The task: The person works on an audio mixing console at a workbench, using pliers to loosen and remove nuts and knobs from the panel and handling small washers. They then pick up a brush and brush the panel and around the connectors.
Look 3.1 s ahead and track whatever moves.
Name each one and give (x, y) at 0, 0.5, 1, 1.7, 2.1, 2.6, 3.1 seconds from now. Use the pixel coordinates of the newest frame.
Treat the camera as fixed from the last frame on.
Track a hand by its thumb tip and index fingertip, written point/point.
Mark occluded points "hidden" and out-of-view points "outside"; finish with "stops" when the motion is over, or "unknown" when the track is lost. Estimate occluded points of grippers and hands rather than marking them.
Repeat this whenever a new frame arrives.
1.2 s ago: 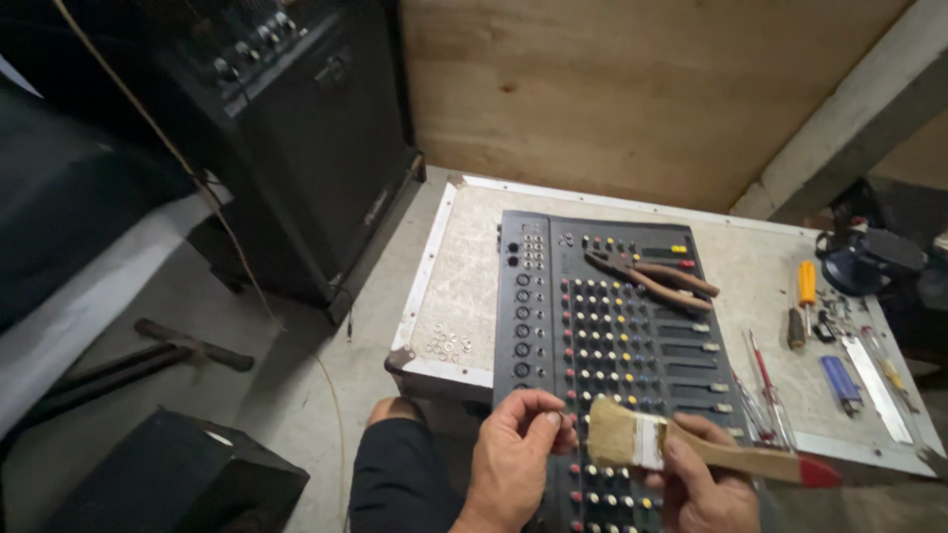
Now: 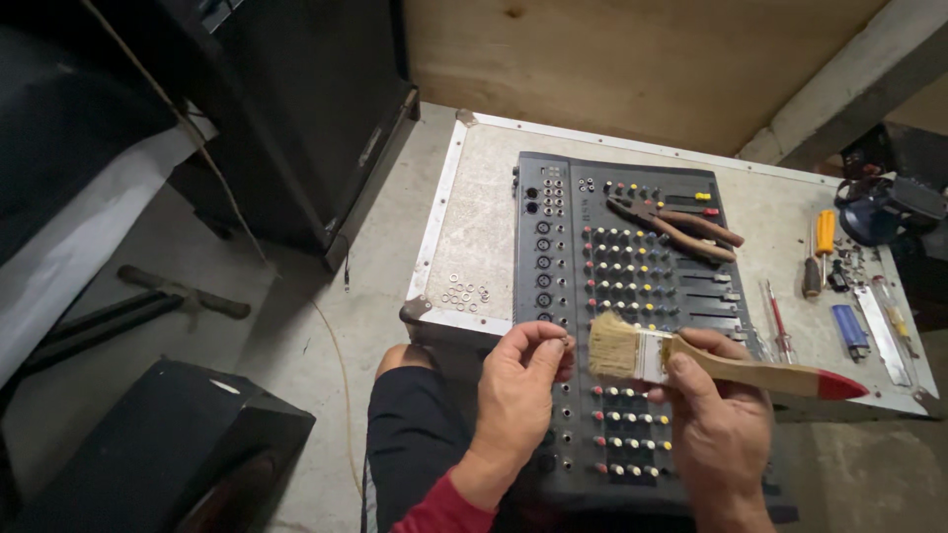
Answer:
wooden paintbrush with red tip: (708, 366) (719, 371) (727, 381) (695, 380) (757, 364) (711, 349) (715, 367)
small metal nut: (569, 343) (584, 358) (586, 355) hidden hidden hidden (582, 344)
left hand: (557, 341)/(564, 337) (574, 356)/(579, 354) (575, 354)/(582, 344) (584, 353)/(593, 353) (549, 323)/(555, 317) (568, 327)/(578, 320) (571, 339)/(572, 332)
right hand: (681, 360)/(688, 333) (693, 360)/(699, 335) (703, 373)/(708, 348) (680, 377)/(680, 349) (725, 350)/(738, 329) (661, 336)/(684, 310) (687, 356)/(693, 332)

